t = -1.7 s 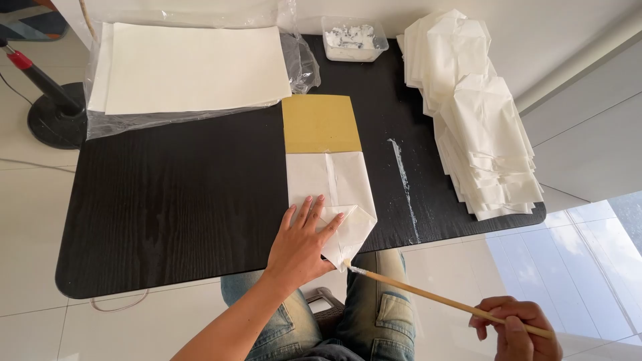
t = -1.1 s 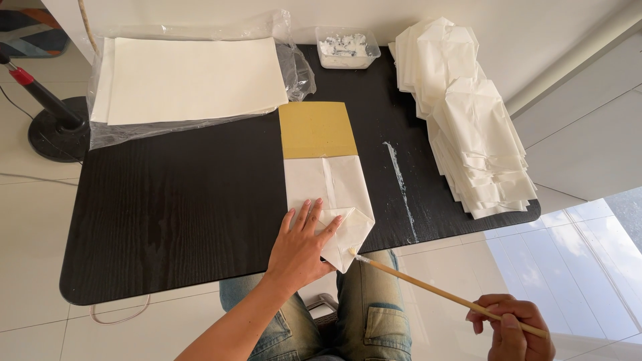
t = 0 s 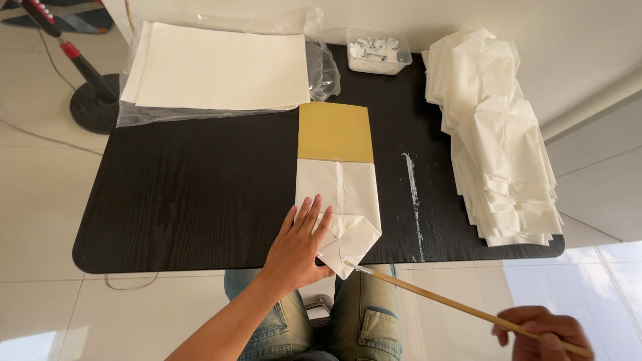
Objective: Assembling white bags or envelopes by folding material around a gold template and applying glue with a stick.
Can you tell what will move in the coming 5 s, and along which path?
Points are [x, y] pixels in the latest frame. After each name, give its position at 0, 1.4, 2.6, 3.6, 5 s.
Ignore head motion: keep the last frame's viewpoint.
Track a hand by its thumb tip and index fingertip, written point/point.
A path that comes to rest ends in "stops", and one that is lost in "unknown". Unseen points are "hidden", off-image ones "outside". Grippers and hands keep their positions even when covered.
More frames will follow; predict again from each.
wooden glue brush: [469, 310] [427, 259] [447, 272] [442, 273] [438, 267]
left hand: [335, 272]/[331, 209] [335, 266]/[317, 215] stops
right hand: [544, 332]/[527, 333] [482, 248]/[466, 257] [502, 276]/[487, 278] [496, 269]/[484, 274] [495, 259]/[484, 267]

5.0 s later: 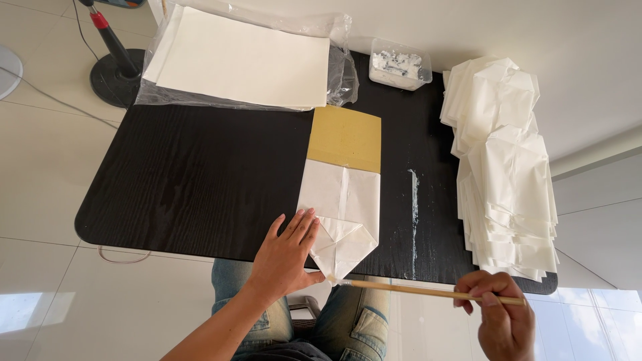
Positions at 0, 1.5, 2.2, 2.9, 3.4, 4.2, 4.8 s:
wooden glue brush: [428, 292] [434, 296] [411, 262] [436, 265] [461, 273] [434, 336] [431, 341]
right hand: [485, 293]/[473, 300] [495, 299]/[484, 304] [474, 261]/[458, 266] [496, 266]/[487, 268] [525, 277]/[517, 279] outside/[468, 358] outside

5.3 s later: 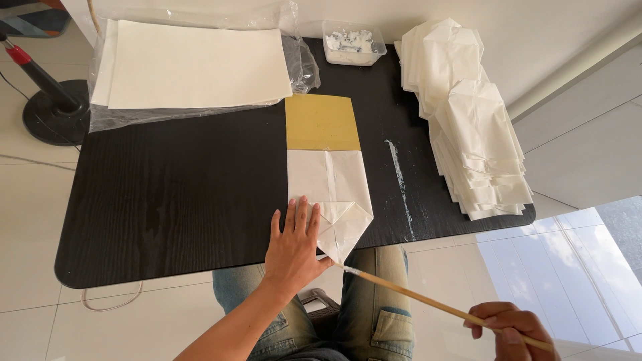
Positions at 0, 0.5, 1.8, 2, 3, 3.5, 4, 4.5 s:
wooden glue brush: [446, 308] [438, 296] [436, 284] [441, 290] [432, 277] [441, 290] [451, 268] [417, 77]
left hand: [335, 258]/[316, 205] [339, 258]/[316, 205] [344, 258]/[317, 204] [342, 258]/[318, 204] [341, 254]/[318, 204] [342, 253]/[318, 204] [339, 250]/[318, 202] [345, 231]/[318, 184]
right hand: [503, 325]/[488, 327] [488, 311]/[473, 314] [483, 295]/[469, 299] [491, 301]/[477, 304] [480, 289]/[467, 292] [490, 297]/[477, 301] [529, 283]/[516, 281] [448, 87]/[434, 88]

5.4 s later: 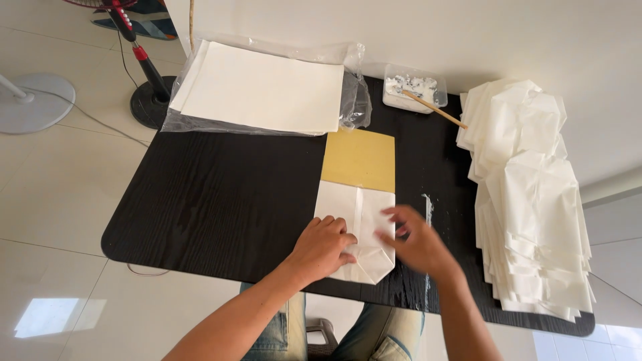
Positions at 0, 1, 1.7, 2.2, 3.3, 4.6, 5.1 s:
folded white paper bag: [356, 231] [351, 242] [350, 243] [349, 245] [337, 284] [336, 300] hidden
gold cardboard template: [359, 168] [359, 168] [360, 178] [362, 175] [350, 229] [354, 226] [345, 212]
left hand: [353, 260]/[351, 244] [342, 312]/[345, 274] [382, 284]/[379, 243] [384, 292]/[381, 248] [330, 289]/[338, 321] [326, 340]/[319, 348] unknown
right hand: [378, 236]/[384, 213] [346, 317]/[353, 280] [378, 157]/[386, 149] [374, 134]/[390, 139] [353, 180]/[370, 172] [363, 157]/[381, 180] [359, 147]/[370, 165]

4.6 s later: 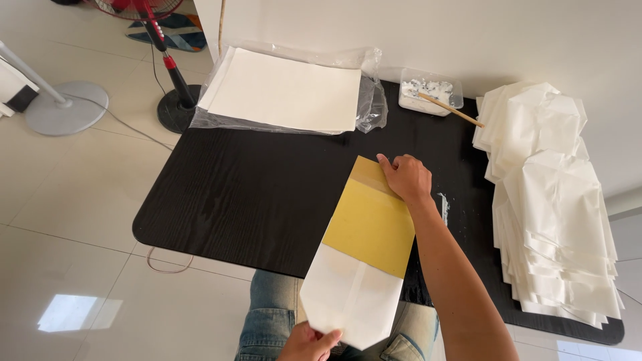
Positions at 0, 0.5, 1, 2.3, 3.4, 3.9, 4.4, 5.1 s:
folded white paper bag: [351, 296] hidden hidden [560, 208] [556, 203] stops
gold cardboard template: [371, 223] [362, 209] [380, 213] [349, 206] [354, 210] stops
right hand: [381, 156]/[399, 179] [377, 146]/[388, 165] [358, 286]/[350, 241] [558, 174]/[594, 161] [435, 183]/[449, 167] [345, 120]/[356, 128] [347, 103]/[354, 107] [338, 107]/[347, 115]

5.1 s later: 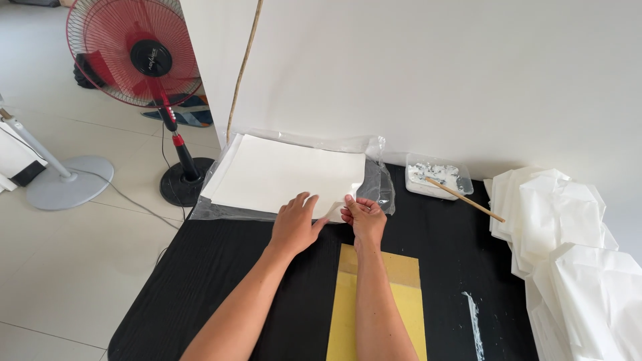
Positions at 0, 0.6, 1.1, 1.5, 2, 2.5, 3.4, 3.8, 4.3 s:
left hand: [326, 218]/[316, 199] [330, 205]/[330, 204] [334, 207]/[329, 201] [331, 205]/[332, 204] [332, 208]/[330, 204] [331, 206]/[329, 203] [330, 206]/[330, 201] [332, 206]/[331, 196] [333, 200]/[333, 201]
right hand: [346, 195]/[356, 201] [338, 199]/[347, 201] [347, 202]/[344, 200] [351, 203]/[348, 205] [347, 200]/[347, 204] [344, 201]/[347, 203] [347, 204]/[346, 205] [345, 199]/[346, 204] [337, 198]/[341, 199]

